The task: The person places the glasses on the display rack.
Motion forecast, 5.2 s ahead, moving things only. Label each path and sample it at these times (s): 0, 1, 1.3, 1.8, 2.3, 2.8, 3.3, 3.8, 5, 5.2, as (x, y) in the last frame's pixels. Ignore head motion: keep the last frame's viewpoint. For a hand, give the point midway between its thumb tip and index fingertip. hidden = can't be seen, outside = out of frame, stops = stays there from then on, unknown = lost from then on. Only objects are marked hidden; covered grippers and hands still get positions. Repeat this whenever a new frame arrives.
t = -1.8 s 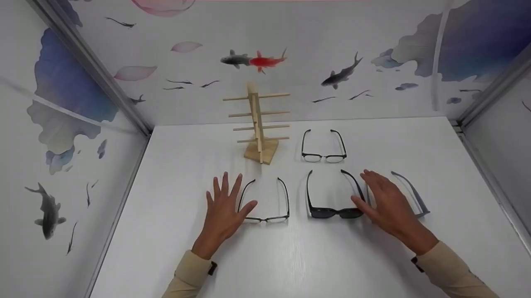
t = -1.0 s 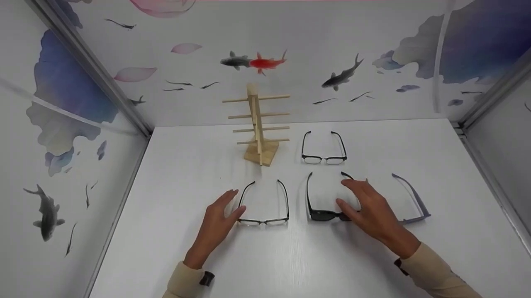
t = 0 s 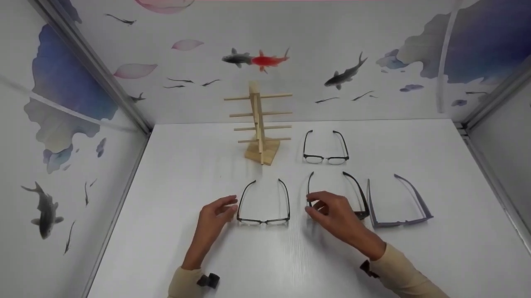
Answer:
thin black-framed eyeglasses: (264, 222) (263, 221) (262, 221) (263, 219) (263, 209) (265, 200) (264, 195) (264, 188) (266, 171) (265, 168)
left hand: (241, 202) (243, 208) (243, 208) (244, 206) (243, 197) (244, 190) (242, 187) (241, 180) (245, 163) (245, 161)
right hand: (309, 205) (291, 211) (290, 209) (290, 208) (290, 200) (291, 190) (289, 184) (289, 176) (290, 159) (290, 158)

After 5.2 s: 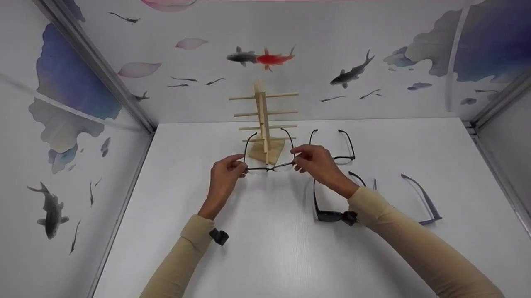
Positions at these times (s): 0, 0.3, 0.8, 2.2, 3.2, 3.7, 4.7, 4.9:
left hand: (249, 161) (249, 157) (249, 154) (245, 152) (259, 172) (273, 182) (299, 195) (305, 198)
right hand: (295, 158) (294, 155) (293, 152) (298, 149) (339, 164) (362, 174) (374, 196) (373, 198)

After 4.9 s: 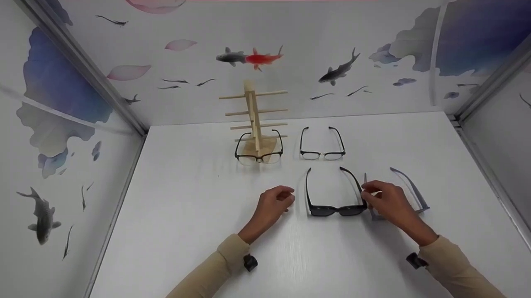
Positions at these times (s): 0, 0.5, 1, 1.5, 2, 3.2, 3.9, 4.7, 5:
black sunglasses: (337, 209) (337, 210) (337, 209) (330, 207) (316, 208) (286, 200) (276, 195) (267, 179) (265, 173)
left hand: (298, 194) (309, 195) (311, 195) (304, 193) (291, 193) (260, 186) (248, 181) (241, 166) (240, 160)
right hand: (364, 191) (363, 192) (362, 191) (357, 191) (347, 193) (320, 184) (309, 177) (299, 162) (297, 157)

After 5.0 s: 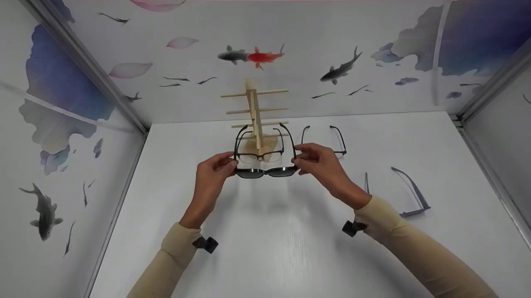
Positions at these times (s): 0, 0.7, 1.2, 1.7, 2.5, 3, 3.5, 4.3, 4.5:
black sunglasses: (265, 171) (263, 158) (259, 153) (259, 147) stops
left hand: (240, 159) (238, 148) (235, 142) (237, 136) (237, 135) (236, 135) (237, 136) (226, 147) (229, 150)
right hand: (298, 156) (294, 144) (289, 139) (289, 133) (288, 132) (288, 132) (286, 133) (319, 144) (331, 148)

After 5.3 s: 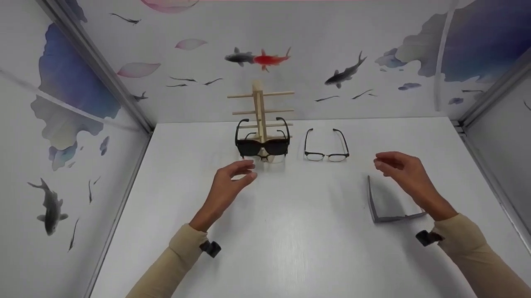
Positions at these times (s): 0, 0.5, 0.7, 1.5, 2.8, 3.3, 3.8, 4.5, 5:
gray-blue framed glasses: (404, 217) (404, 217) (404, 217) (404, 217) (404, 217) (403, 214) (402, 214) (396, 217) (385, 214)
left hand: (259, 169) (280, 180) (287, 184) (320, 197) (367, 208) (375, 210) (375, 210) (368, 208) (355, 204)
right hand: (377, 161) (399, 173) (408, 177) (438, 198) (428, 207) (426, 207) (427, 207) (423, 207) (408, 205)

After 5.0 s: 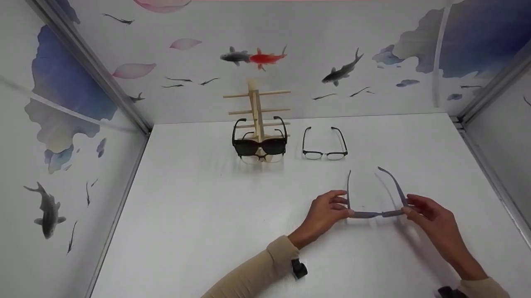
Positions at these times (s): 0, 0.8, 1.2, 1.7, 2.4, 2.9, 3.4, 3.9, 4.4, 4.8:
gray-blue framed glasses: (379, 214) (355, 207) (345, 202) (335, 194) (324, 186) (313, 182) (294, 179) (281, 175) (270, 164) (264, 155)
left hand: (354, 203) (330, 197) (320, 192) (309, 185) (296, 179) (285, 175) (266, 174) (252, 171) (243, 159) (239, 150)
right hand: (406, 203) (382, 199) (375, 195) (366, 187) (356, 177) (346, 172) (328, 168) (315, 164) (306, 154) (298, 146)

